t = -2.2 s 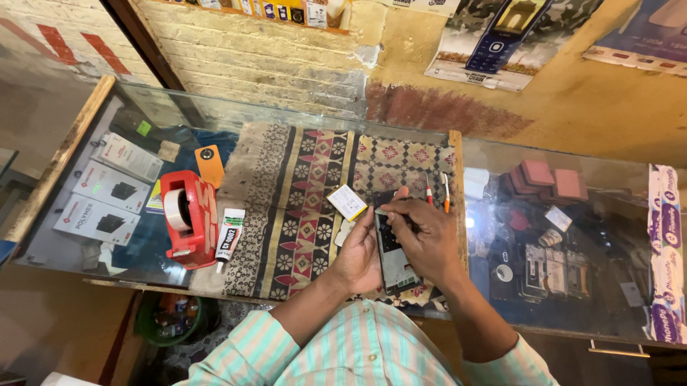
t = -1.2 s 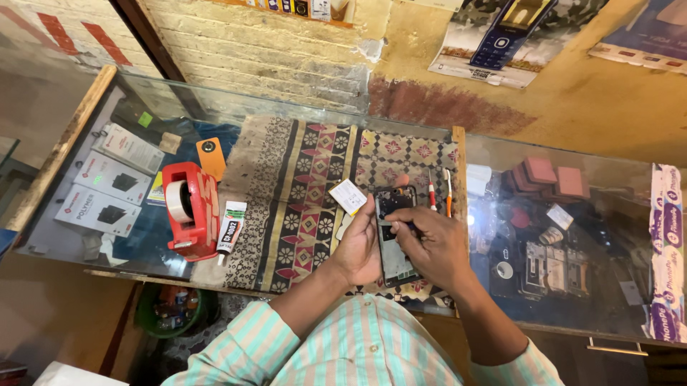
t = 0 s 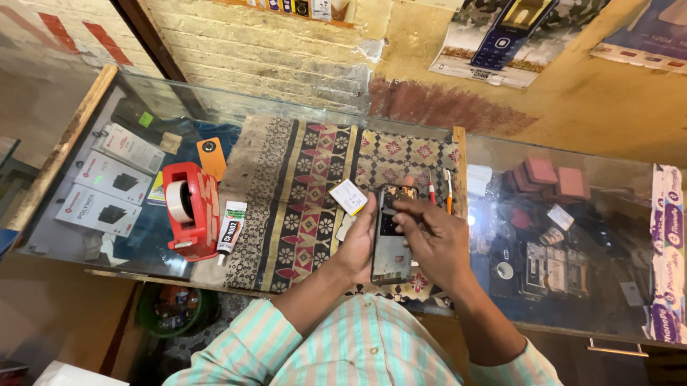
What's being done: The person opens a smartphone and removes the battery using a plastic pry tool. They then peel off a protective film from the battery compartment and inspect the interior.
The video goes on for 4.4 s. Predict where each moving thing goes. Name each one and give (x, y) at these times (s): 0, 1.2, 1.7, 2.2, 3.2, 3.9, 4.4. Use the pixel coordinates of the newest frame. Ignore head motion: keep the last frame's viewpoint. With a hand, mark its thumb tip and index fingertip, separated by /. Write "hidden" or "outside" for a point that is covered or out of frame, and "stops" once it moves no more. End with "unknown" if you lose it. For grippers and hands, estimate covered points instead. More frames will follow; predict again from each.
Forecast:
small thin pry tool: (391, 212) (383, 241) (385, 246) (383, 238) (388, 237) stops
left hand: (367, 198)/(404, 202) (377, 200)/(412, 216) (373, 204)/(407, 216) (373, 208)/(411, 221) (373, 213)/(408, 220) (370, 216)/(395, 240) (369, 216)/(393, 237)
right hand: (401, 217)/(399, 203) (387, 249)/(386, 241) (384, 248)/(383, 241) (388, 241)/(387, 231) (391, 241)/(391, 230) (400, 235)/(396, 227) (398, 233)/(394, 225)

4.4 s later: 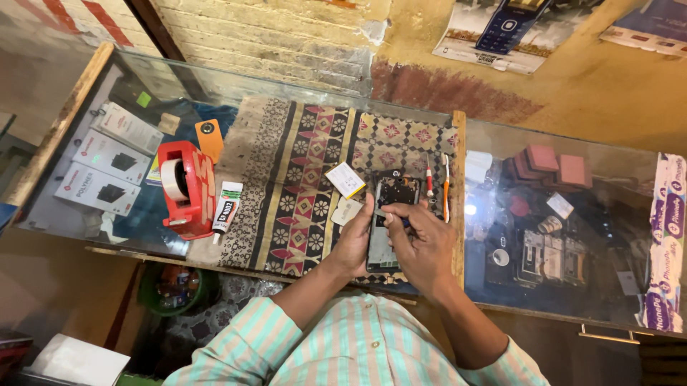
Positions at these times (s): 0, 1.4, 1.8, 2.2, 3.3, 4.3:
left hand: (364, 200)/(388, 221) (365, 195)/(404, 205) (365, 190)/(411, 193) (365, 192)/(412, 201) (368, 192)/(399, 204) (365, 186)/(410, 198)
right hand: (392, 215)/(388, 208) (392, 210)/(388, 201) (388, 214)/(386, 206) (389, 215)/(386, 206) (385, 217)/(385, 207) (378, 235)/(378, 226)

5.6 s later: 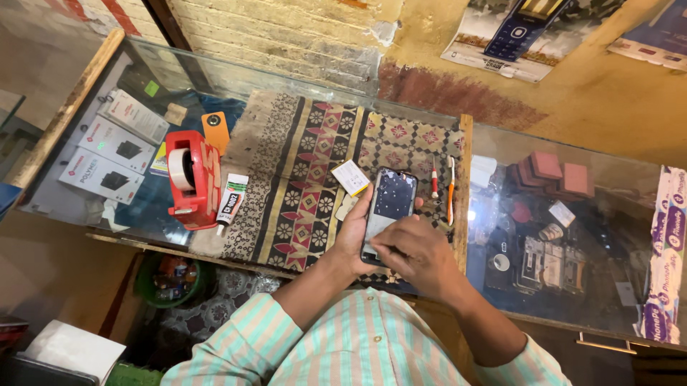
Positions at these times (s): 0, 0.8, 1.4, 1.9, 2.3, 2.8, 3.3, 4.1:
left hand: (369, 183)/(413, 196) (363, 180)/(414, 196) (361, 177)/(412, 188) (358, 175)/(404, 177) (358, 176)/(402, 180) (362, 177)/(401, 181) (365, 179)/(409, 190) (370, 179)/(410, 181)
right hand: (377, 251)/(377, 242) (377, 242)/(373, 237) (376, 241)/(371, 238) (375, 236)/(373, 231) (377, 238)/(373, 236) (375, 248)/(369, 244) (382, 251)/(377, 247) (386, 239)/(377, 229)

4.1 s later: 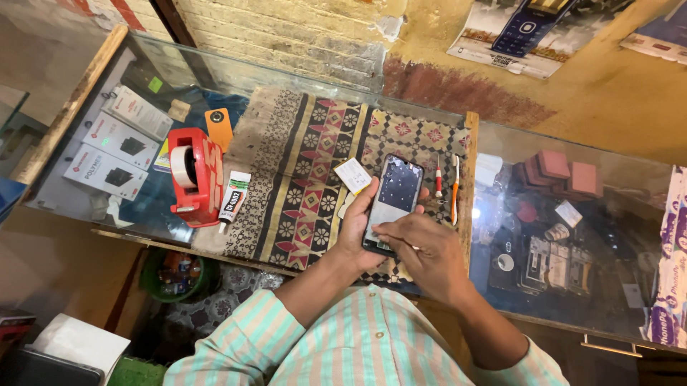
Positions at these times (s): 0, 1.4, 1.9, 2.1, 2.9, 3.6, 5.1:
right hand: (388, 239)/(380, 229) (378, 244)/(373, 246) (378, 235)/(378, 237) (378, 234)/(378, 236) (377, 241)/(376, 242) (377, 239)/(374, 235) (381, 243)/(379, 235)

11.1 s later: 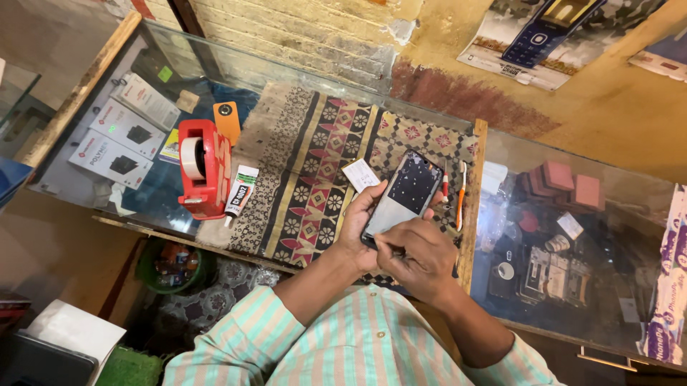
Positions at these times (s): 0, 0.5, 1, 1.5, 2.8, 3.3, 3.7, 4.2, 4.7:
opened smartphone frame: (403, 204) (401, 203) (400, 203) (400, 205) (413, 235) (412, 236) (412, 236) (416, 249) (418, 254)
small thin pry tool: (380, 241) (379, 238) (378, 239) (380, 240) (380, 227) (379, 227) (378, 240) (380, 218) (368, 219)
left hand: (384, 182)/(428, 183) (382, 182)/(426, 183) (381, 183)/(421, 183) (382, 183)/(422, 183) (405, 203)/(445, 203) (403, 205)/(440, 205) (404, 204)/(446, 205) (404, 210)/(436, 248) (400, 211)/(432, 247)
right hand: (382, 235)/(385, 232) (380, 239)/(384, 234) (379, 240)/(382, 233) (379, 238)/(384, 233) (387, 230)/(388, 220) (385, 234)/(385, 221) (390, 249)/(383, 236) (395, 220)/(387, 211) (387, 224)/(380, 217)

